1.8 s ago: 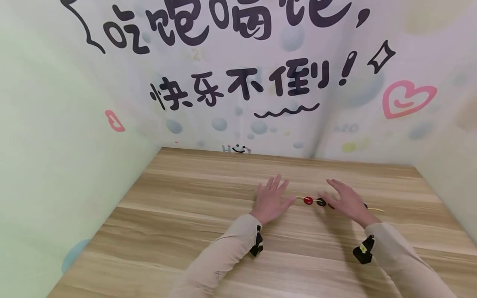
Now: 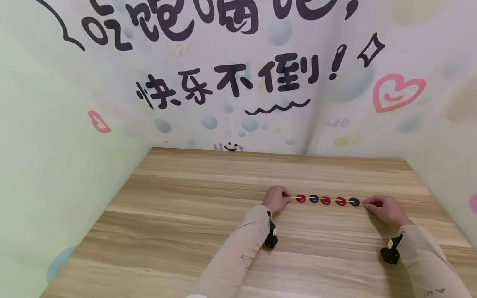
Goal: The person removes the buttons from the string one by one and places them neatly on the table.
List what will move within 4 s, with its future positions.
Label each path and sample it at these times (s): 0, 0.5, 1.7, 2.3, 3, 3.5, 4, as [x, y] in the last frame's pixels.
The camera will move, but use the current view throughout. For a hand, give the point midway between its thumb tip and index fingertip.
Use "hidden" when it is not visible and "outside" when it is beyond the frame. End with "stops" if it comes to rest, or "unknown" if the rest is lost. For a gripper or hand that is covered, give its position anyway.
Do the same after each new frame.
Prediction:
yellow string: [332, 199] [329, 201] [283, 200] [262, 199] [257, 199] [258, 198] [237, 195]
red button: [300, 198] [297, 198] [256, 195] [237, 195] stops
black button: [314, 199] [310, 199] [268, 197] [248, 196] stops
red button: [326, 200] [322, 200] [280, 198] [261, 198] [257, 198] stops
red button: [341, 201] [337, 201] [295, 198] [275, 198] [271, 198] [271, 198] hidden
black button: [354, 201] [352, 201] [309, 199] [288, 199] [284, 199] stops
left hand: [291, 199] [285, 196] [246, 192] [226, 194] [226, 191] [234, 193] [235, 192]
right hand: [363, 205] [359, 202] [318, 200] [296, 199] [292, 194] [266, 187] [242, 192]

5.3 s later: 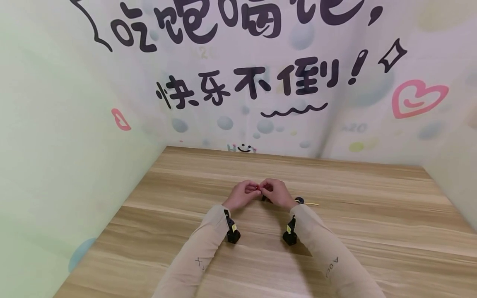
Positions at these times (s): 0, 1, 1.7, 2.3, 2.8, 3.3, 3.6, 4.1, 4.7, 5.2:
yellow string: [310, 204] [262, 188] [263, 188] [263, 189] [263, 190] [264, 189] [265, 190] [267, 190] stops
red button: [259, 189] [238, 186] [235, 192] hidden hidden [235, 193] stops
left hand: [259, 189] [239, 188] [238, 193] [257, 188] [262, 187] [264, 188] [262, 191] [264, 188] [262, 190] [262, 196]
right hand: [258, 189] [263, 188] [263, 189] [262, 189] [262, 190] [262, 190] [265, 191] [268, 195] [270, 191] [269, 190]

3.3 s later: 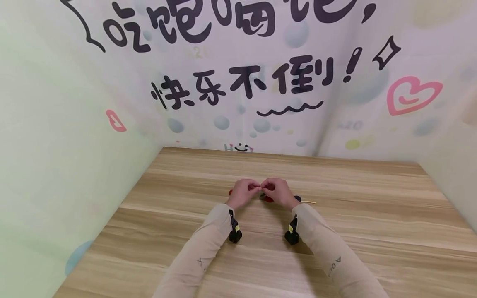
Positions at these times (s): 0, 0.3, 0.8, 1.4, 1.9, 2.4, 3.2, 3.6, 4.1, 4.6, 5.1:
black button: [263, 197] [263, 197] [264, 194] [267, 191] [267, 191] [265, 193] [265, 188] [259, 186] [247, 182] [235, 182] [226, 188]
left hand: [261, 188] [259, 191] [261, 187] [259, 189] [259, 196] [260, 190] [266, 189] [260, 187] [248, 184] [237, 183] [227, 188]
right hand: [259, 189] [262, 190] [265, 194] [267, 190] [266, 189] [265, 192] [267, 189] [270, 189] stops

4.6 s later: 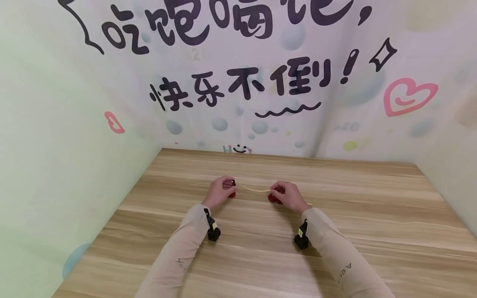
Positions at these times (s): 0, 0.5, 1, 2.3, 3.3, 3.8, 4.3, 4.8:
black button: [233, 183] [224, 189] [223, 192] stops
left hand: [235, 184] [225, 190] [225, 194] [264, 192] stops

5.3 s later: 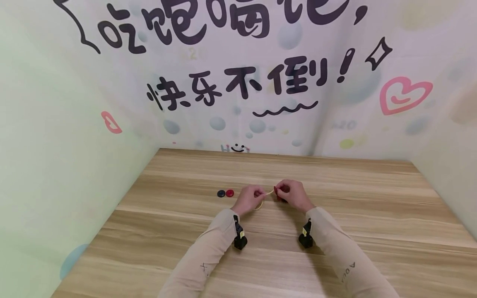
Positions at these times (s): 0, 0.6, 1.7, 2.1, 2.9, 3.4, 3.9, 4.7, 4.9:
red button: [276, 190] [274, 193] [274, 189] [271, 189] [261, 187] [250, 186] [239, 186] [218, 184] [214, 187]
left hand: [265, 196] [267, 191] [270, 189] [273, 189] [263, 188] [252, 187] [240, 187] [220, 185] [216, 187]

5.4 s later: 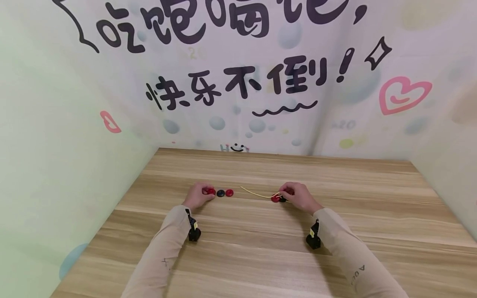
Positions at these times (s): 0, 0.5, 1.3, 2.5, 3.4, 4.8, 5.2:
left hand: [213, 192] [214, 192] [227, 185] [269, 191] [271, 192] [267, 194] [267, 195]

